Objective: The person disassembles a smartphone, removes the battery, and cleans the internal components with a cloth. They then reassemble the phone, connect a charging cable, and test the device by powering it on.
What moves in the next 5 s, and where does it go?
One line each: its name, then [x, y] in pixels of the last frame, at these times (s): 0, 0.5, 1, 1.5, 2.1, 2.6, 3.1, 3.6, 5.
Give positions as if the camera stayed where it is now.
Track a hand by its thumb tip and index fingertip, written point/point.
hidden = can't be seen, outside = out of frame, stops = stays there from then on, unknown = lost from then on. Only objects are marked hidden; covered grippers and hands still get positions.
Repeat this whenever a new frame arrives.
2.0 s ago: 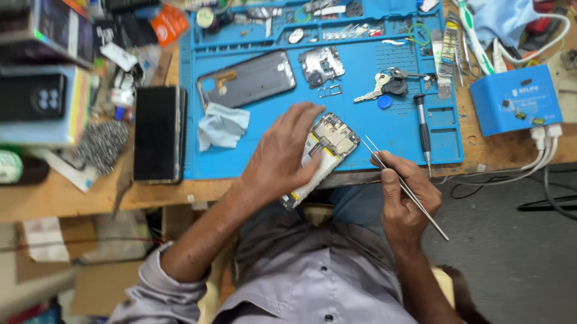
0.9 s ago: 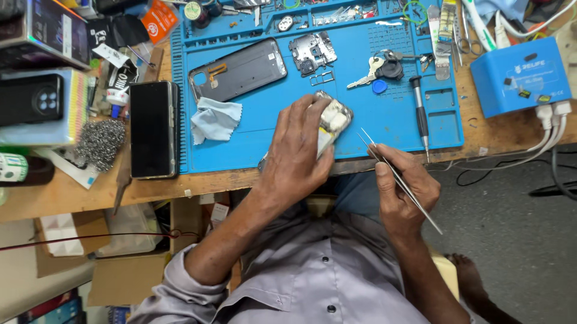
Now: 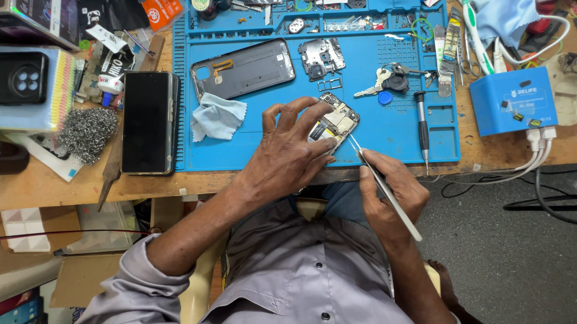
opened smartphone with exposed battery: [323, 140] [320, 140] [321, 139] [320, 145] [311, 147] [311, 147] [311, 147] [317, 142] [332, 150]
metal tweezers: [386, 188] [376, 184] [351, 185] [350, 182] [398, 204] [456, 113] [417, 116] stops
phone motherboard: [340, 117] [337, 116] [334, 115] [337, 112] [339, 112] [339, 112] [324, 27] [258, 80] [319, 70]
left hand: [331, 163]/[335, 144] [330, 165]/[331, 146] [326, 165]/[327, 145] [313, 127]/[329, 101] [320, 115]/[355, 93] [322, 114]/[356, 88] [308, 37]/outside [245, 85]/[238, 51] [312, 70]/[318, 55]
right hand: [364, 166]/[368, 151] [356, 160]/[359, 144] [343, 161]/[346, 142] [341, 162]/[349, 147] [379, 169]/[388, 151] [423, 103]/[437, 128] [319, 178]/[347, 140] [321, 195]/[305, 175] [350, 144]/[351, 124]

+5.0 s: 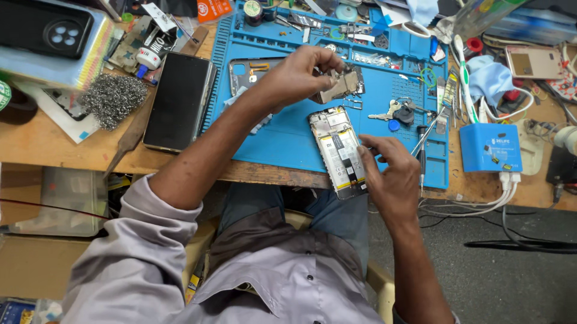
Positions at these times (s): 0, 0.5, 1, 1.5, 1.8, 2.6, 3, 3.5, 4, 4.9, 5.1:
phone motherboard: [340, 84] [335, 105] [340, 116] [340, 112] [341, 111] [343, 112] [344, 112] [346, 111] [347, 109] [331, 117] [331, 117]
left hand: [335, 82]/[341, 72] [325, 103]/[332, 95] [332, 116]/[337, 104] [336, 123]/[336, 102] [336, 120]/[336, 102] [336, 129]/[340, 103] [336, 129]/[338, 104] [335, 126]/[341, 104] [338, 124]/[341, 100] [325, 126]/[336, 103] [326, 123]/[335, 102]
right hand: [357, 150]/[360, 133] [332, 142]/[338, 127] [341, 136]/[357, 127] [343, 135]/[358, 126] [343, 135]/[358, 127] [343, 134]/[357, 127] [344, 135]/[358, 127] [347, 123]/[367, 104] [344, 121]/[363, 95] [368, 124]/[367, 111] [353, 129]/[351, 119]

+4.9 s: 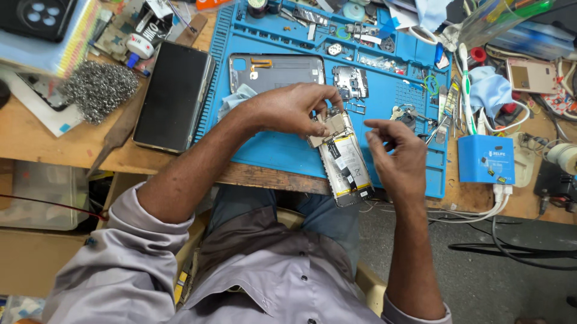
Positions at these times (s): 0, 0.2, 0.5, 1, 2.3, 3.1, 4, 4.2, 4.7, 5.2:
phone motherboard: [330, 126] [330, 126] [332, 125] [333, 125] [333, 127] [340, 123] [338, 126] [340, 125] [344, 124] [347, 123]
left hand: [324, 135]/[336, 111] [325, 132]/[335, 110] [329, 129]/[340, 108] [328, 130]/[339, 109] [324, 130]/[340, 109] [337, 123]/[348, 105] [337, 127]/[343, 106] [337, 125]/[346, 109] [342, 127]/[350, 112] [340, 126]/[352, 112]
right hand: [367, 135]/[367, 122] [351, 139]/[349, 128] [354, 146]/[359, 135] [361, 146]/[363, 132] [377, 178]/[381, 176] [348, 141]/[353, 135] [347, 144]/[349, 135] [353, 147]/[351, 136] [358, 152]/[353, 136] [360, 153]/[351, 137]

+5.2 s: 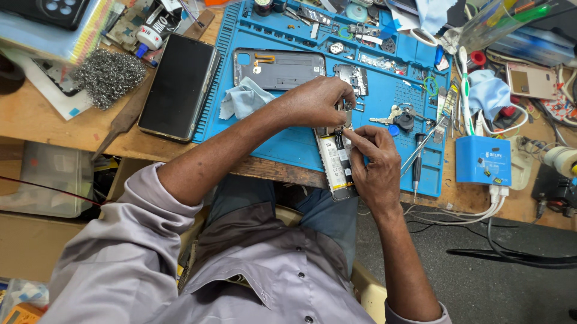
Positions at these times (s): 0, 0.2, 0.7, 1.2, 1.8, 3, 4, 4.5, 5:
phone motherboard: [343, 117] [343, 116] [346, 111] [345, 116] [343, 121] [329, 127] [325, 117] [327, 115] [324, 119]
small light blue cloth: [434, 14] [434, 14] [434, 14] [434, 14] [434, 14] hidden outside [365, 44] [337, 79]
left hand: [336, 120]/[348, 107] [337, 120]/[349, 107] [341, 118]/[352, 106] [343, 119]/[354, 108] [350, 129]/[359, 110] [326, 128]/[338, 104] [315, 120]/[330, 103] [314, 120]/[331, 105] [307, 113]/[317, 100]
right hand: [354, 146]/[345, 130] [356, 145]/[348, 128] [357, 145]/[349, 129] [356, 148]/[349, 133] [393, 161]/[391, 143] [415, 239]/[419, 232] outside [369, 41]/[361, 22] [332, 63]/[323, 98]

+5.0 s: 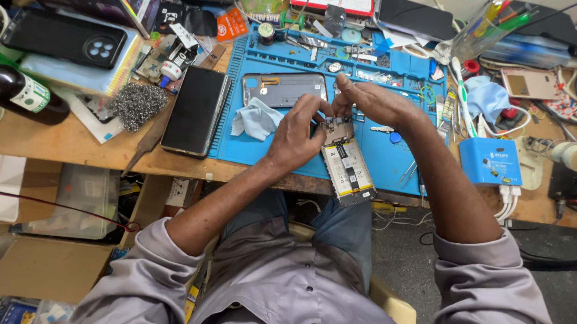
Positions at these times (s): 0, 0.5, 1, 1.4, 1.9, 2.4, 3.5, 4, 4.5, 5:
small light blue cloth: [345, 91] [325, 115] stops
white multi-head charging cable: [397, 221] [400, 223] [404, 225] [396, 225] [397, 299] [377, 285] [422, 278] [401, 265] [362, 241] [349, 211]
left hand: [320, 127]/[328, 114] [308, 176]/[307, 164] [355, 273]/[357, 264] [368, 263]/[374, 252] [379, 279]/[401, 281] outside [408, 281]/[405, 294] [406, 256]/[413, 244] [341, 219]/[362, 184] [337, 219]/[364, 176]
right hand: [339, 80]/[334, 113] [396, 235]/[387, 229] [417, 215]/[431, 205] [405, 217]/[409, 222] outside/[462, 309] [385, 287]/[387, 257] [429, 288]/[427, 271] [407, 268]/[402, 257] [368, 241]/[370, 232] [356, 214]/[362, 208]

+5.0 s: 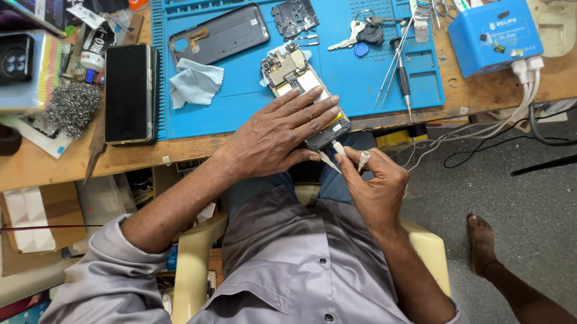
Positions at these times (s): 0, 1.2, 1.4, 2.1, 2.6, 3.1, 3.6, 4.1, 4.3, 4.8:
opened smartphone with exposed battery: [308, 101] [307, 98] [307, 99] [306, 97] [303, 94] [297, 94] [301, 88] [315, 66] [308, 50] [296, 62]
phone motherboard: [285, 66] [285, 66] [285, 66] [285, 66] [285, 66] [281, 60] [279, 52] hidden hidden hidden
small light blue cloth: [281, 51] [281, 51] [281, 51] [281, 51] [281, 51] [281, 51] [278, 36] outside outside outside
white multi-head charging cable: [344, 155] [342, 149] [340, 148] [337, 146] [340, 148] [343, 167] [347, 188] [341, 173] [321, 150] [313, 153]
left hand: [320, 166]/[337, 108] [318, 164]/[333, 106] [317, 164]/[332, 106] [313, 163]/[334, 108] [309, 157]/[325, 92] [257, 60]/[259, 31] [211, 25]/[241, 11] [246, 18]/outside outside [248, 11]/outside
right hand: [341, 155]/[346, 146] [338, 152]/[342, 144] [337, 151]/[342, 142] [333, 148]/[338, 139] [330, 158]/[355, 124] [291, 142]/[312, 79] [299, 132]/[315, 70] [337, 125]/[331, 77] [325, 100]/[321, 70] [313, 103]/[309, 79]

